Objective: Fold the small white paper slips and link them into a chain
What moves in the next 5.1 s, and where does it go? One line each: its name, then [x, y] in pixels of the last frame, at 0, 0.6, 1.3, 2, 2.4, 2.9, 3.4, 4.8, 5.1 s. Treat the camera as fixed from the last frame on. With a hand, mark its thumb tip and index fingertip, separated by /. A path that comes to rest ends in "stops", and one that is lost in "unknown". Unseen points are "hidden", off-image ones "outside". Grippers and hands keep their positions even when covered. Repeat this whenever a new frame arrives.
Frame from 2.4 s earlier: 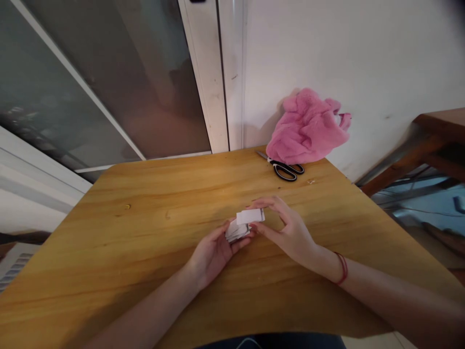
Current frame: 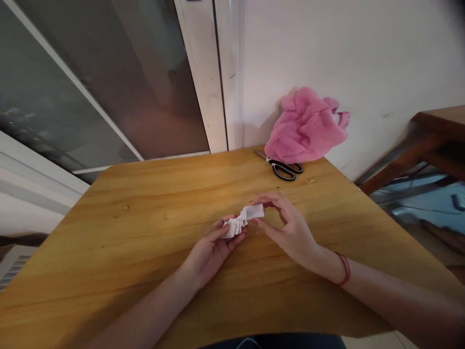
stack of small white paper slips: [239, 223] [239, 231] [239, 232] [232, 228] [233, 226] [239, 233] [240, 233] [250, 235] [251, 239]
blue patterned paper slip: hidden [266, 233] [266, 233] [266, 233] [266, 236] [261, 217] hidden hidden hidden
left hand: [231, 225]/[235, 217] [237, 230]/[242, 221] [236, 230]/[244, 223] [229, 224]/[234, 218] [229, 223]/[232, 217] [236, 228]/[239, 223] [238, 230]/[242, 223] [244, 233]/[245, 223] [245, 237]/[247, 223]
right hand: [257, 217]/[256, 201] [245, 235]/[240, 220] [249, 229]/[237, 221] [258, 220]/[250, 208] [266, 241]/[260, 229] [257, 218]/[256, 217] [240, 246]/[239, 225] [241, 244]/[233, 227] [240, 247]/[230, 230]

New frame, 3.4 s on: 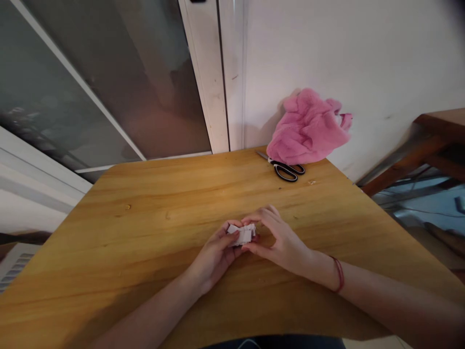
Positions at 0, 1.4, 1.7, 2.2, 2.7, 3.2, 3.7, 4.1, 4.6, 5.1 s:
stack of small white paper slips: [243, 234] [253, 236] [254, 240] [246, 234] [244, 232] [243, 232] [243, 224] [243, 231] [242, 224] [240, 229]
left hand: [241, 231]/[245, 224] [247, 234]/[248, 224] [248, 238]/[250, 224] [244, 234]/[244, 221] [243, 232]/[247, 223] [238, 230]/[244, 223] [234, 227]/[237, 218] [233, 222]/[245, 221] [233, 226]/[237, 217] [238, 227]/[244, 220]
right hand: [243, 247]/[243, 226] [244, 245]/[236, 228] [243, 248]/[233, 231] [244, 243]/[236, 225] [246, 239]/[240, 225] [246, 238]/[242, 224] [255, 225]/[252, 218] [249, 234]/[244, 225] [257, 228]/[251, 218] [241, 246]/[237, 219]

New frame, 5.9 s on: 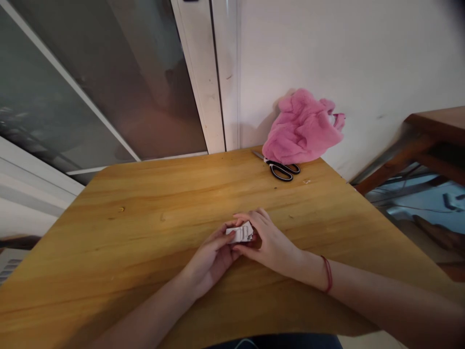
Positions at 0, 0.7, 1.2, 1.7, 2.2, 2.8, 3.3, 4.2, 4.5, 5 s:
stack of small white paper slips: [240, 233] [242, 231] [241, 228] [241, 223] [241, 230] [242, 227] [224, 220] stops
left hand: [237, 232]/[242, 218] [235, 229]/[242, 223] [234, 230]/[237, 221] [232, 229]/[236, 220] [231, 225]/[240, 221] [229, 223]/[238, 221] [225, 221]/[224, 212] stops
right hand: [237, 246]/[235, 224] [240, 240]/[236, 225] [242, 236]/[241, 224] [249, 226]/[248, 216] [240, 236]/[239, 221] [243, 231]/[245, 216] [254, 239]/[250, 214] [279, 247]/[270, 237] [280, 245]/[270, 238] [278, 248]/[277, 242]

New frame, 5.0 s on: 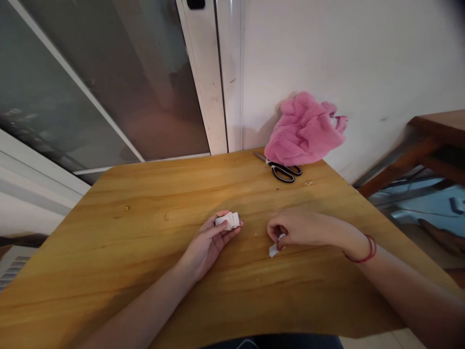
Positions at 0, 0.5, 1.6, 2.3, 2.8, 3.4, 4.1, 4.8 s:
stack of small white paper slips: [229, 221] [238, 234] [231, 227] [242, 235] [250, 242] [249, 242] [247, 241] [242, 234]
left hand: [229, 222]/[229, 213] [233, 222]/[244, 224] [234, 224]/[234, 216] [242, 233]/[245, 223] [246, 238]/[245, 222] [249, 241]/[251, 229] [249, 241]/[252, 230] [242, 235]/[243, 221]
right hand: [280, 248]/[279, 243] [244, 230]/[242, 228] [233, 254]/[230, 211] [237, 245]/[228, 228] [237, 249]/[230, 237] [237, 255]/[230, 238] [240, 251]/[229, 235] [241, 245]/[235, 225]

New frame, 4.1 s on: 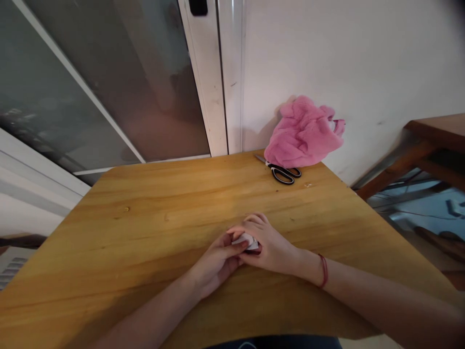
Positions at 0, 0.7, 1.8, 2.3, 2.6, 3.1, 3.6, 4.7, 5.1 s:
stack of small white paper slips: [247, 242] [242, 235] [238, 231] [239, 226] [235, 233] [237, 225] [236, 226] [238, 231] [234, 232]
left hand: [249, 242]/[252, 231] [242, 235]/[243, 222] [236, 230]/[237, 222] [231, 226]/[235, 221] [228, 221]/[240, 222] [233, 229]/[233, 219] [234, 228]/[235, 216] [236, 231]/[239, 214] [234, 228]/[237, 212]
right hand: [240, 252]/[229, 236] [241, 246]/[235, 226] [242, 239]/[238, 221] [249, 227]/[248, 212] [241, 237]/[240, 220] [253, 221]/[255, 205] [250, 224]/[248, 210] [253, 225]/[238, 211] [257, 219]/[247, 217]

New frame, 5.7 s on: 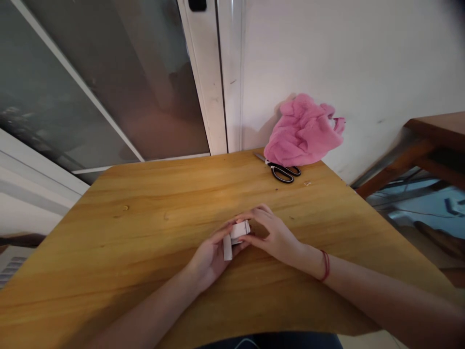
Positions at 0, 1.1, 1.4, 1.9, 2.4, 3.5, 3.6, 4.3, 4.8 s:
stack of small white paper slips: [239, 232] [236, 235] [236, 234] [238, 231] [240, 230] [243, 229] [242, 230] [245, 224] [240, 229]
left hand: [232, 226]/[239, 220] [229, 222]/[242, 217] [230, 224]/[242, 220] [237, 230]/[241, 221] [240, 229]/[242, 220] [242, 233]/[242, 217] [241, 232]/[241, 217] [235, 227]/[241, 221] [236, 228]/[241, 218]
right hand: [239, 237]/[236, 222] [235, 255]/[233, 253] [246, 241]/[239, 243] [243, 240]/[234, 224] [240, 241]/[233, 223] [243, 238]/[237, 223] [244, 237]/[238, 223] [249, 223]/[249, 209] [243, 234]/[241, 218]

